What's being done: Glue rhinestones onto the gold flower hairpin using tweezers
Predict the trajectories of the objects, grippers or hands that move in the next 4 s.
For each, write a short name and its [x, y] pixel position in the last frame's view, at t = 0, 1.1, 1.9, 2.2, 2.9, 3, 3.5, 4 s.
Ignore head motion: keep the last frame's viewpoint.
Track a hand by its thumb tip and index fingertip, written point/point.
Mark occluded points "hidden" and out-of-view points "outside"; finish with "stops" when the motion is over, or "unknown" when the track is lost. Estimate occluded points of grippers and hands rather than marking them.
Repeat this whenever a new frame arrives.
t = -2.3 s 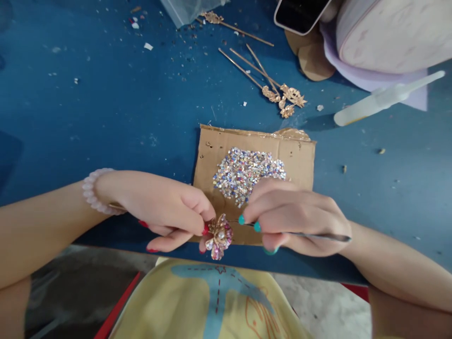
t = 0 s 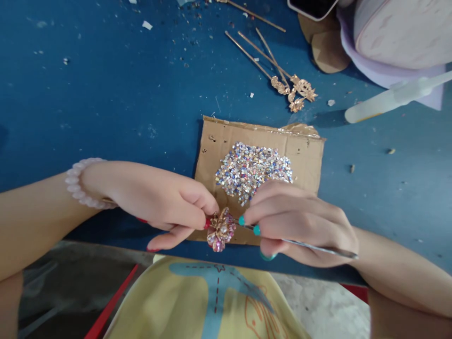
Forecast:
gold flower hairpin with pink rhinestones: [220, 229] [220, 229] [221, 229] [218, 216] [228, 166] [230, 159] [227, 142] [228, 132]
metal tweezers: [295, 242] [298, 253] [296, 232] [299, 206] [367, 165] [342, 139] [294, 132] [299, 142]
left hand: [198, 234]/[196, 236] [190, 223]/[196, 239] [199, 229]/[195, 240] [197, 219]/[200, 231] unknown
right hand: [259, 253]/[256, 242] [251, 256]/[255, 245] [272, 241]/[263, 237] [277, 216]/[269, 221] [320, 160]/[303, 168] [315, 135]/[301, 143] [286, 136]/[299, 136] outside

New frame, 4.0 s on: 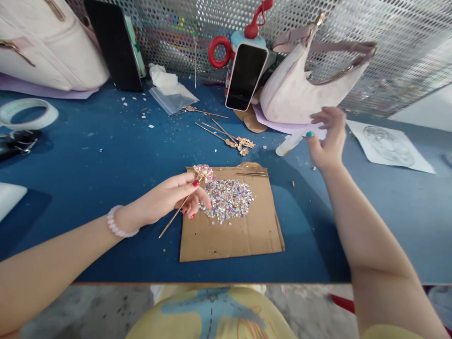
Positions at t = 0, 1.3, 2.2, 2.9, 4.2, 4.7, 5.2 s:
gold flower hairpin with pink rhinestones: [202, 174] [211, 203] [206, 197] [208, 203] [212, 213] stops
white glue bottle with yellow label: [290, 143] [253, 191] [256, 191] [251, 203] [255, 212] [254, 209] [252, 205]
left hand: [204, 184]/[203, 190] [207, 209]/[202, 215] [217, 216]/[234, 203] [215, 224]/[229, 198] [218, 233]/[234, 200] [214, 231]/[232, 197] [213, 231]/[231, 197]
right hand: [306, 133]/[318, 110] [246, 196]/[248, 185] [254, 193]/[249, 182] [243, 209]/[243, 195] [248, 217]/[244, 201] [244, 220]/[244, 200] [245, 211]/[242, 197]

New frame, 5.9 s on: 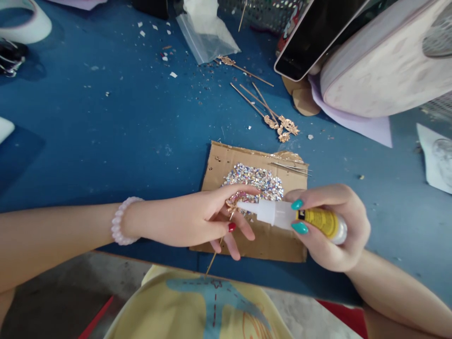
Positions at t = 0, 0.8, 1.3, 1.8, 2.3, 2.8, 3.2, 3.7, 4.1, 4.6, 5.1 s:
gold flower hairpin with pink rhinestones: [234, 202] [234, 201] [233, 201] [233, 202] [234, 203] [233, 200] [233, 205] [235, 215] stops
white glue bottle with yellow label: [297, 218] [303, 208] [294, 213] [297, 218] [300, 223] [304, 211] [302, 220] [301, 223] [299, 225] stops
right hand: [287, 219]/[293, 207] [294, 221]/[298, 195] [285, 221]/[289, 202] [287, 224]/[292, 210] [289, 228]/[294, 212] [284, 222]/[295, 189] [287, 227]/[296, 202] [288, 234]/[298, 214] [286, 233]/[298, 221] [285, 235]/[301, 228] [286, 233]/[301, 231]

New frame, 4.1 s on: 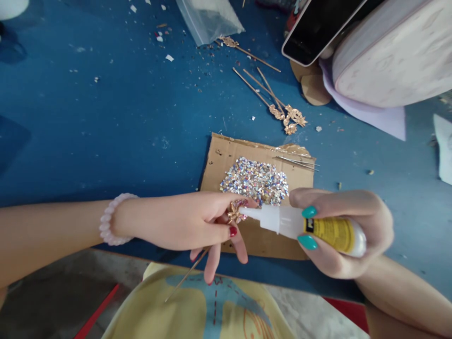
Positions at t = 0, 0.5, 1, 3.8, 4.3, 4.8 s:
gold flower hairpin with pink rhinestones: [237, 212] [236, 212] [237, 213] [238, 208] [239, 201] [238, 197]
white glue bottle with yellow label: [309, 225] [311, 228] [310, 229] [308, 235] [313, 227] [319, 219]
left hand: [242, 230]/[265, 202] [238, 233]/[265, 203] [242, 240]/[265, 203] [241, 238]/[265, 245] [246, 222]/[274, 207] [249, 225]/[275, 192]
right hand: [292, 233]/[308, 222] [291, 235]/[312, 230] [292, 233]/[312, 234] [292, 240]/[328, 248] unknown

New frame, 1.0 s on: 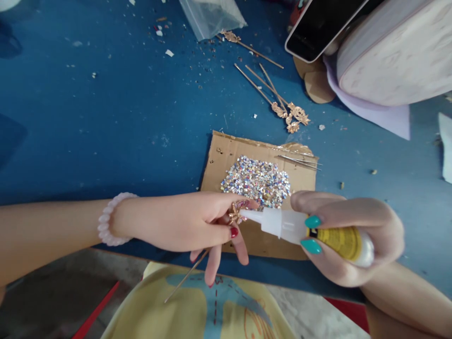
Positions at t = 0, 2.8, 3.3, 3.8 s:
gold flower hairpin with pink rhinestones: [237, 213] [239, 208] [240, 201] [239, 197]
white glue bottle with yellow label: [314, 231] [311, 236] [316, 229] [322, 220]
left hand: [243, 241]/[266, 203] [242, 239]/[267, 247] [247, 223]/[275, 207] [251, 226]/[277, 192]
right hand: [295, 234]/[316, 236] [295, 242]/[330, 249] unknown

